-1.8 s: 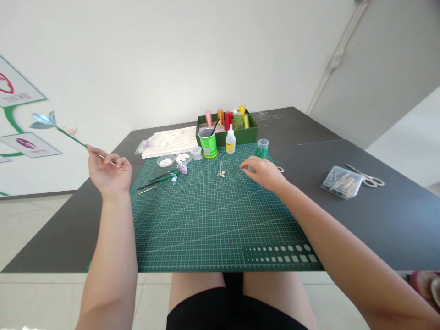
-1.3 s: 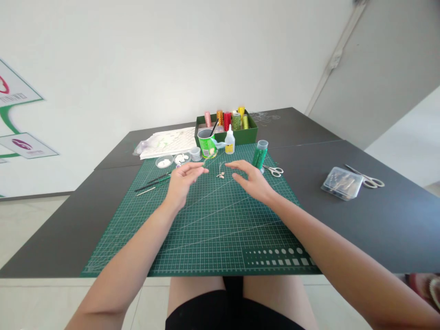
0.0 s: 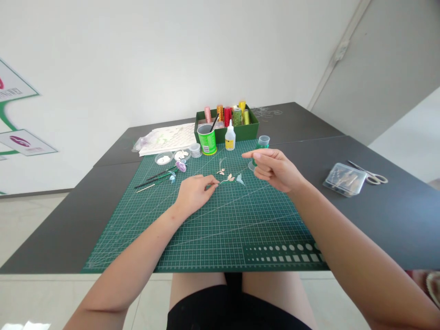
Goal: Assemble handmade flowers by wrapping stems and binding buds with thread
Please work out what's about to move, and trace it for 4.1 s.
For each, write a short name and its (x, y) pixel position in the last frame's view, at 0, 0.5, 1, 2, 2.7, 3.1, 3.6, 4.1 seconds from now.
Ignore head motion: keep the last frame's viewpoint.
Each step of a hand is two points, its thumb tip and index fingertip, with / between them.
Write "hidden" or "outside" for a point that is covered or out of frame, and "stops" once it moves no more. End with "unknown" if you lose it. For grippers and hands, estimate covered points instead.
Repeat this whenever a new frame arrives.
green stem with blue flower and pink bud: (230, 179) (257, 214) (257, 222) (226, 161) (210, 152) (226, 160) (230, 162) (230, 165)
left hand: (216, 185)/(218, 186) (237, 214)/(238, 216) (239, 215)/(240, 221) (214, 175)/(214, 167) (208, 170)/(206, 167) (220, 178)/(220, 174) (225, 183)/(226, 176) (227, 181)/(226, 180)
right hand: (253, 156)/(243, 158) (246, 155)/(238, 156) (249, 153)/(238, 153) (235, 175)/(231, 178) (262, 147)/(265, 153) (232, 171)/(225, 170) (223, 172)/(225, 175) (222, 174)/(228, 180)

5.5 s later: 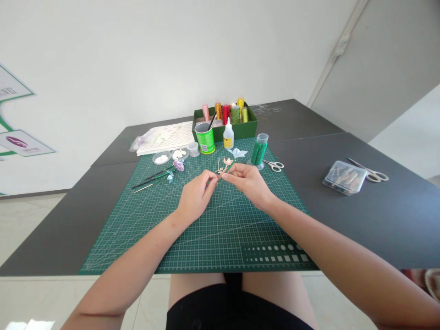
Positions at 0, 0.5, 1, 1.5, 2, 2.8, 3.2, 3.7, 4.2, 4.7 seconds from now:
green stem with blue flower and pink bud: (228, 164) (233, 162) (226, 166) (234, 160) (226, 165) (208, 154) (227, 176) (247, 204) (249, 198) (246, 189)
left hand: (217, 180)/(218, 183) (214, 182)/(217, 188) (222, 186)/(221, 173) (208, 173)/(216, 179) (220, 178)/(224, 191) (203, 168)/(202, 170) (213, 182)/(214, 183) (228, 203)/(226, 204) (228, 204)/(228, 204) (228, 198)/(228, 195)
right hand: (220, 174)/(225, 180) (223, 171)/(227, 176) (218, 178)/(222, 182) (223, 170)/(230, 176) (217, 177)/(225, 184) (219, 191)/(216, 195) (230, 182)/(223, 184) (233, 168)/(226, 168) (232, 170)/(226, 169) (229, 179)/(224, 178)

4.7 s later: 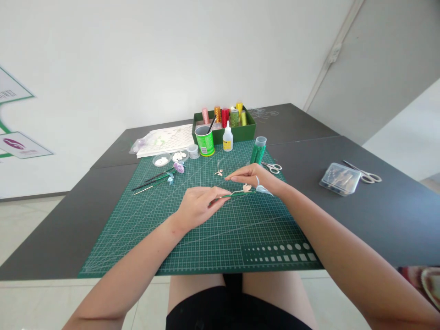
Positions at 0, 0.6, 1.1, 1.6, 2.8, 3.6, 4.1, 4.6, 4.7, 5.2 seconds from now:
green stem with blue flower and pink bud: (246, 190) (218, 162) (220, 171) (245, 193) (237, 178) (219, 164) (215, 161) (227, 180) (232, 184) (244, 196)
left hand: (228, 199)/(229, 196) (213, 177)/(211, 176) (214, 183)/(215, 182) (229, 202)/(227, 205) (222, 187)/(222, 186) (215, 176)/(214, 177) (212, 175)/(210, 175) (216, 187)/(217, 188) (219, 191)/(220, 192) (227, 200)/(226, 198)
right hand: (230, 180)/(225, 180) (230, 189)/(226, 190) (233, 204)/(227, 206) (232, 179)/(227, 180) (232, 178)/(230, 181) (235, 163)/(231, 170) (221, 186)/(213, 176) (226, 183)/(222, 186) (231, 175)/(225, 177) (234, 167)/(227, 166)

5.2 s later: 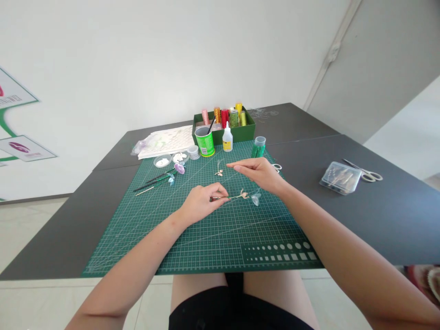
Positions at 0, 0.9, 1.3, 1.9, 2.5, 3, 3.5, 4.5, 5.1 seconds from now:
green stem with blue flower and pink bud: (243, 195) (190, 144) (181, 141) (226, 171) (229, 176) (229, 174) (227, 171) (221, 164) (217, 162)
strand of green thread: hidden hidden hidden hidden (298, 143) (301, 157) (304, 162) (293, 166) (296, 165)
left hand: (227, 200)/(226, 198) (188, 161)/(187, 159) (180, 158)/(179, 156) (218, 183)/(217, 182) (218, 188)/(219, 187) (219, 187)/(218, 186) (219, 184)/(218, 184) (217, 179)/(216, 178) (214, 176)/(213, 176)
right hand: (233, 167)/(226, 167) (252, 157)/(263, 164) (256, 152)/(266, 162) (235, 169)/(228, 159) (315, 134)/(309, 134) (330, 143)/(322, 137) (314, 127)/(308, 129) (218, 182)/(212, 181) (222, 183)/(217, 186)

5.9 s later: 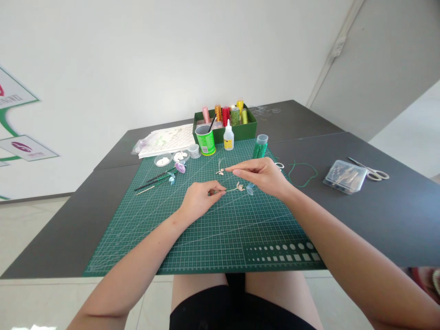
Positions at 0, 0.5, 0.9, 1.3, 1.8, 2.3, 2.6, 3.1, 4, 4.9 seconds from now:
green stem with blue flower and pink bud: (239, 188) (245, 195) (246, 195) (244, 190) (220, 164) (221, 165) (218, 162) (220, 167) (243, 191) (247, 194)
left hand: (225, 192)/(225, 193) (229, 198)/(229, 199) (229, 197)/(229, 197) (228, 193)/(229, 191) (216, 176)/(214, 175) (219, 178)/(217, 177) (216, 177)/(214, 175) (215, 178)/(213, 176) (231, 199)/(230, 201) (231, 196)/(229, 196)
right hand: (232, 172)/(224, 171) (233, 169)/(227, 168) (234, 172)/(227, 169) (233, 173)/(228, 172) (239, 165)/(238, 170) (224, 184)/(213, 167) (222, 178)/(216, 172) (223, 185)/(222, 189) (232, 175)/(225, 175) (234, 171)/(228, 171)

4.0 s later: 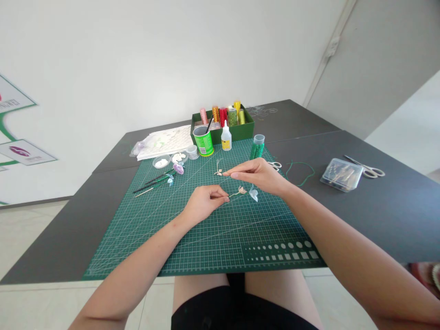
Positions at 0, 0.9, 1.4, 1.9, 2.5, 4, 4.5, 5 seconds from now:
green stem with blue flower and pink bud: (241, 192) (245, 194) (233, 178) (225, 172) (220, 169) (244, 197) (246, 199) (237, 176)
left hand: (229, 199)/(228, 202) (229, 197)/(227, 197) (220, 184)/(221, 180) (218, 181)/(217, 179) (215, 179)/(215, 177) (229, 201)/(232, 207) (230, 203)/(235, 207) (223, 189)/(223, 189)
right hand: (229, 176)/(222, 175) (232, 172)/(226, 171) (227, 182)/(229, 186) (230, 171)/(224, 166) (224, 180)/(219, 178) (230, 172)/(225, 172) (231, 170)/(226, 168) (231, 175)/(228, 175)

